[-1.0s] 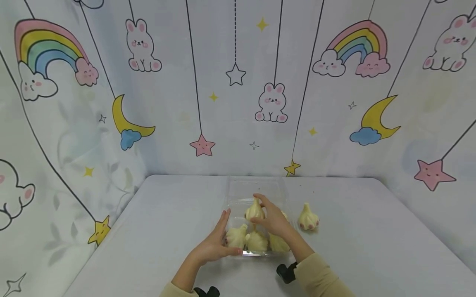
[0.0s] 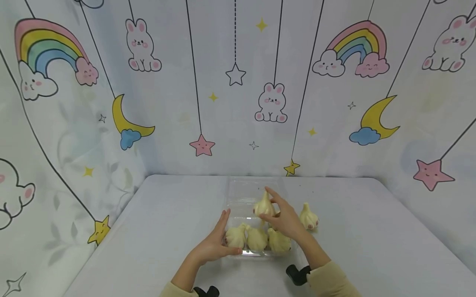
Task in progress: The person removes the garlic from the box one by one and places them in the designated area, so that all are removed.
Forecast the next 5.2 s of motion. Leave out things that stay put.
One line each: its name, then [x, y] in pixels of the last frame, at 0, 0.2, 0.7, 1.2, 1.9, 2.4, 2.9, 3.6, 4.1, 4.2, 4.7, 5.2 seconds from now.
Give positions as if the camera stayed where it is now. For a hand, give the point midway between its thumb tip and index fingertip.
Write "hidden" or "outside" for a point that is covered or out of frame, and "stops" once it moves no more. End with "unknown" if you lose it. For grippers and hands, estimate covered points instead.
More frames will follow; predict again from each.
garlic bulb: [264, 207] [266, 206] [273, 205] [282, 205] [297, 204] [308, 205] [316, 205] [327, 206] [330, 209] [330, 209] [333, 213] [329, 216]
right hand: [264, 202] [266, 202] [274, 201] [284, 199] [298, 197] [310, 198] [319, 199] [329, 200] [333, 205] [332, 205] [334, 208] [331, 213]

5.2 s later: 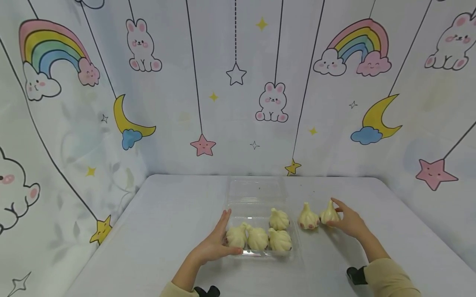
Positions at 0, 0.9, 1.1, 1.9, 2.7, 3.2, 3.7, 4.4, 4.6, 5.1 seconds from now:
right hand: [332, 212] [333, 211] [333, 211] [336, 206] [329, 204] [321, 204] [309, 206] [296, 209] [291, 210] [284, 213]

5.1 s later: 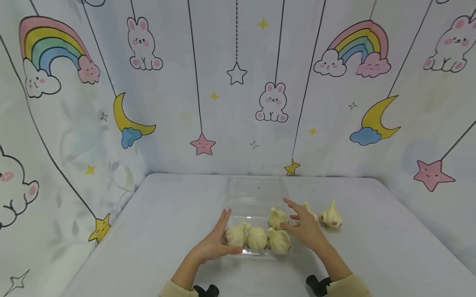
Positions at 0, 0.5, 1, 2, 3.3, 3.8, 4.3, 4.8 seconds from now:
garlic bulb: [277, 219] [277, 219] [277, 218] [272, 214] [271, 213] [275, 211] [282, 208] [293, 204]
right hand: [284, 212] [276, 217] [273, 217] [269, 212] [269, 211] [274, 208] [282, 205] [295, 202]

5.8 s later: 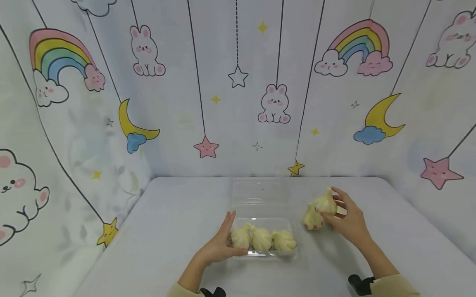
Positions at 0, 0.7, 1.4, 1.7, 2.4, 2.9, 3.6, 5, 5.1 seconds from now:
garlic bulb: [326, 204] [343, 203] [351, 202] [356, 204] [358, 212] [358, 214] [358, 222] stops
right hand: [328, 201] [346, 199] [355, 199] [359, 200] [360, 208] [359, 211] [359, 215] [351, 203] [349, 202]

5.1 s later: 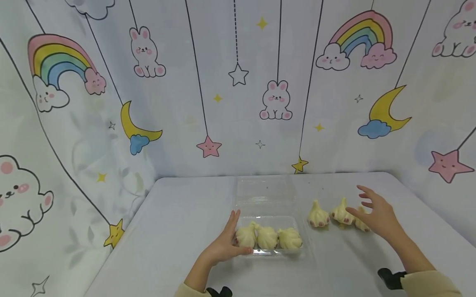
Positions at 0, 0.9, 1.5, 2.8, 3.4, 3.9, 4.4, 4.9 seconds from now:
right hand: [355, 199] [333, 203] [317, 204] [286, 216] [272, 220] [262, 225] [254, 229] [249, 232]

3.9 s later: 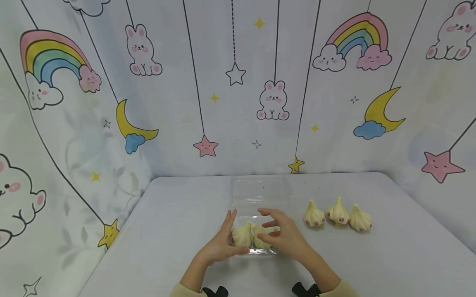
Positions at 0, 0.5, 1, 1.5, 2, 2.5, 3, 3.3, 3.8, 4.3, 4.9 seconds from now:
garlic bulb: [242, 235] [242, 235] [242, 235] [242, 235] [241, 233] [240, 231] [240, 229] [240, 230] [243, 228] [256, 227] [271, 222]
right hand: [258, 224] [250, 229] [245, 232] [243, 232] [241, 229] [236, 226] [236, 225] [237, 226] [239, 223] [252, 224] [269, 217]

